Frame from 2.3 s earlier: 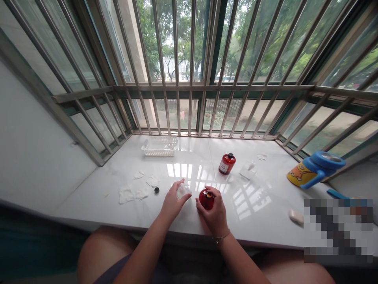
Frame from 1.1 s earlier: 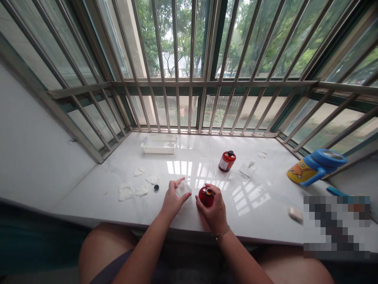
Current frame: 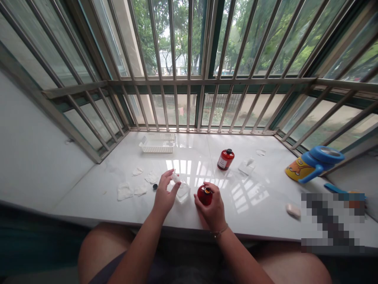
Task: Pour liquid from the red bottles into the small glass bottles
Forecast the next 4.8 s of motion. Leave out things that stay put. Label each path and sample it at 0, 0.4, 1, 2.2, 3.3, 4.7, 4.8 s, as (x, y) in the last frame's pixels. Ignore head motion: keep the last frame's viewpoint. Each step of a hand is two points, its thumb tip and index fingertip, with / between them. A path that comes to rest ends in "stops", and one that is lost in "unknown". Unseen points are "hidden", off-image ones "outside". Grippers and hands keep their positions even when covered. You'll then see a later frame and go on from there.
red bottle: (204, 195) (204, 195) (204, 195) (204, 195) (204, 195) (194, 213) (194, 212)
square clear glass bottle: (182, 192) (182, 192) (182, 192) (179, 191) (221, 216) stops
white spray pump cap: (176, 179) hidden hidden (139, 191) stops
right hand: (197, 195)/(206, 187) (197, 196)/(206, 187) (197, 196)/(206, 187) (196, 201)/(209, 182) (214, 230)/(223, 204) (216, 225)/(219, 204) (217, 226)/(219, 204)

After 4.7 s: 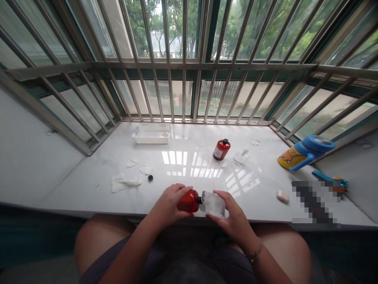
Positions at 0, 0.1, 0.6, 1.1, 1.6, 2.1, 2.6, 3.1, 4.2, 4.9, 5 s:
square clear glass bottle: (213, 204) (214, 205) (217, 204) (218, 203) (218, 202) (217, 202) (217, 201) (218, 200) stops
left hand: (191, 217)/(193, 188) (192, 218)/(194, 189) (196, 220)/(194, 190) (197, 222)/(194, 191) (198, 221)/(194, 190) (197, 221)/(194, 190) (196, 220)/(193, 190) stops
right hand: (211, 213)/(214, 193) (211, 213)/(214, 193) (214, 212)/(213, 190) (216, 211)/(212, 187) (217, 210)/(211, 187) (217, 209)/(211, 187) (220, 208)/(212, 187) (223, 207)/(213, 187) (225, 203)/(213, 185) stops

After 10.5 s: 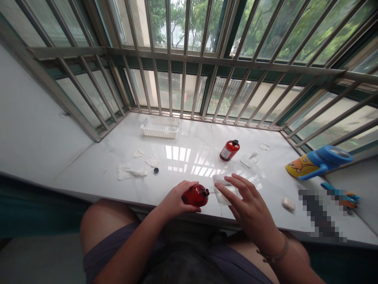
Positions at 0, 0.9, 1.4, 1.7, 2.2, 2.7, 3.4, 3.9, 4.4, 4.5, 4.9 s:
square clear glass bottle: (224, 191) (224, 189) (222, 192) (224, 190) (226, 185) (224, 185) stops
left hand: (200, 214)/(200, 183) (200, 214)/(199, 183) (200, 213)/(199, 183) (204, 212)/(200, 183) (206, 210)/(202, 182) stops
right hand: (233, 196)/(216, 185) (232, 195)/(214, 185) (229, 197)/(216, 181) (229, 195)/(220, 178) (232, 190)/(222, 175) (230, 190)/(217, 177) (231, 188)/(217, 177) (232, 187)/(217, 177) (233, 187)/(217, 177) stops

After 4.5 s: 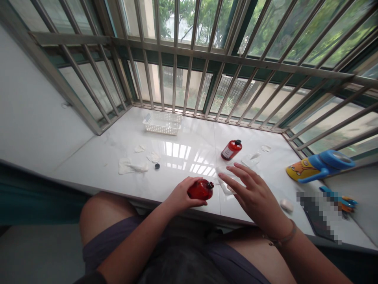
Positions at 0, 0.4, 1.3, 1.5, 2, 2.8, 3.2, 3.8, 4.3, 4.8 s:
red bottle: (201, 190) (200, 190) (201, 189) (200, 189) (200, 189) (202, 165) stops
square clear glass bottle: (227, 181) (226, 181) (226, 179) (226, 180) (225, 180) (239, 181) stops
small white tissue piece: (153, 157) (153, 157) (153, 157) (153, 157) (153, 157) (153, 157) (153, 157) (170, 167) (185, 177) (219, 200)
left hand: (207, 206)/(204, 179) (206, 206)/(204, 179) (207, 206)/(204, 179) (207, 206)/(204, 179) (207, 206)/(204, 179) (209, 175)/(201, 158) (200, 173)/(192, 155) (165, 158)/(165, 160) (184, 192)/(191, 185) (212, 218)/(221, 213)
right hand: (235, 185)/(220, 176) (237, 185)/(220, 176) (237, 185)/(219, 176) (238, 184)/(219, 176) (234, 185)/(217, 175) (234, 182)/(247, 176) (245, 189)/(263, 181) (240, 194)/(247, 188) stops

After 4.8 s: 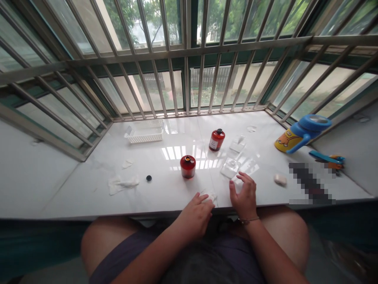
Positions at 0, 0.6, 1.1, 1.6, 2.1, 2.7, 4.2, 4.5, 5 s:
small black bottle cap: (149, 178) (149, 178) (147, 177) (146, 176) (176, 162) (188, 158) stops
small white tissue piece: (209, 196) (167, 181) (151, 172) (136, 163) stops
left hand: (208, 215)/(216, 207) (165, 184)/(167, 183) (146, 164)/(146, 159) (146, 177)/(146, 175) (180, 165)/(179, 161) (191, 162)/(191, 159) (192, 166)/(190, 157) (192, 167)/(188, 155) (192, 167)/(185, 159)

